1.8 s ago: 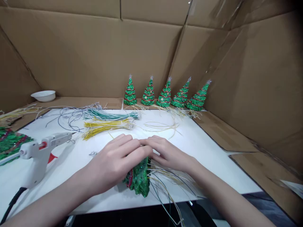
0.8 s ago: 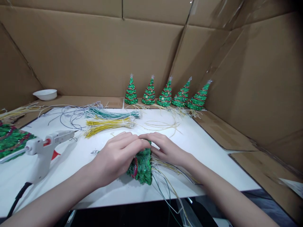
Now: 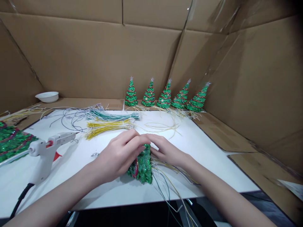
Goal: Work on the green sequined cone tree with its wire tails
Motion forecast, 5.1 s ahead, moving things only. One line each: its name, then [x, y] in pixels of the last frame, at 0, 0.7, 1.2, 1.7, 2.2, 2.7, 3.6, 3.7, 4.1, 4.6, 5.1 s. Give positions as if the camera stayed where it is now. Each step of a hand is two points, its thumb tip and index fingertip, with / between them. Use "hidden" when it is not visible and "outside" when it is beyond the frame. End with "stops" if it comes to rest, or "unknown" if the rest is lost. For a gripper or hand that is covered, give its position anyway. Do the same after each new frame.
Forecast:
left hand: [139, 146]/[148, 146] [136, 145]/[146, 145] [134, 144]/[145, 146] [135, 144]/[145, 146] [136, 144]/[147, 148] [135, 144]/[147, 150] [132, 147]/[144, 153] [131, 147]/[143, 153] [135, 146]/[144, 152] [134, 145]/[146, 153] [135, 146]/[144, 156]
right hand: [146, 148]/[136, 141] [148, 148]/[147, 136] [148, 150]/[150, 155] [146, 155]/[144, 158] [146, 156]/[144, 159] [149, 157]/[145, 159] [145, 164]/[148, 161] [145, 163]/[147, 161] [146, 159]/[149, 164] [144, 163]/[150, 167] [143, 165]/[149, 166]

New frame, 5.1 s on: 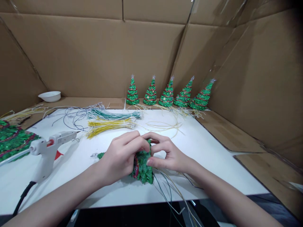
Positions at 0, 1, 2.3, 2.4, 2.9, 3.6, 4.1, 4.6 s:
left hand: [135, 146]/[145, 156] [135, 144]/[144, 153] [133, 144]/[142, 153] [135, 144]/[143, 153] [136, 143]/[144, 151] [136, 143]/[143, 152] [137, 145]/[148, 148] [135, 147]/[146, 151]

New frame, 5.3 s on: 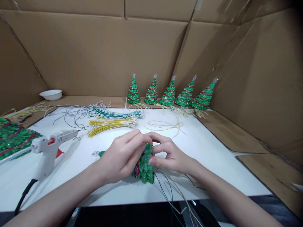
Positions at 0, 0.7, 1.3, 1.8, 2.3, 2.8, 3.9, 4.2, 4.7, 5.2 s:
right hand: [147, 165]/[151, 166] [148, 165]/[149, 166] [146, 164]/[147, 166] [147, 164]/[146, 165] [147, 164]/[147, 165] [148, 163]/[147, 164] [148, 161]/[144, 162] [149, 161]/[146, 163] [148, 160]/[147, 163] [149, 160]/[143, 162]

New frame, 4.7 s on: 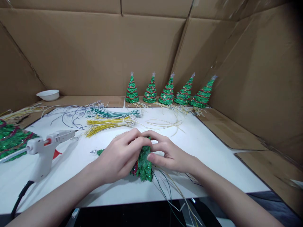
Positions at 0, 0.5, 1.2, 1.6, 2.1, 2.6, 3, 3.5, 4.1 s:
left hand: [139, 148]/[150, 149] [135, 146]/[153, 150] [134, 143]/[147, 147] [136, 144]/[148, 153] [134, 143]/[146, 147] [132, 143]/[144, 150] [131, 142]/[144, 148] [135, 140]/[137, 146] [136, 140]/[135, 147]
right hand: [146, 159]/[145, 163] [147, 159]/[141, 161] [146, 159]/[145, 163] [145, 162]/[146, 165] [146, 162]/[148, 165] [145, 163]/[148, 165] [145, 161]/[148, 164] [145, 161]/[151, 166] [144, 161]/[152, 166]

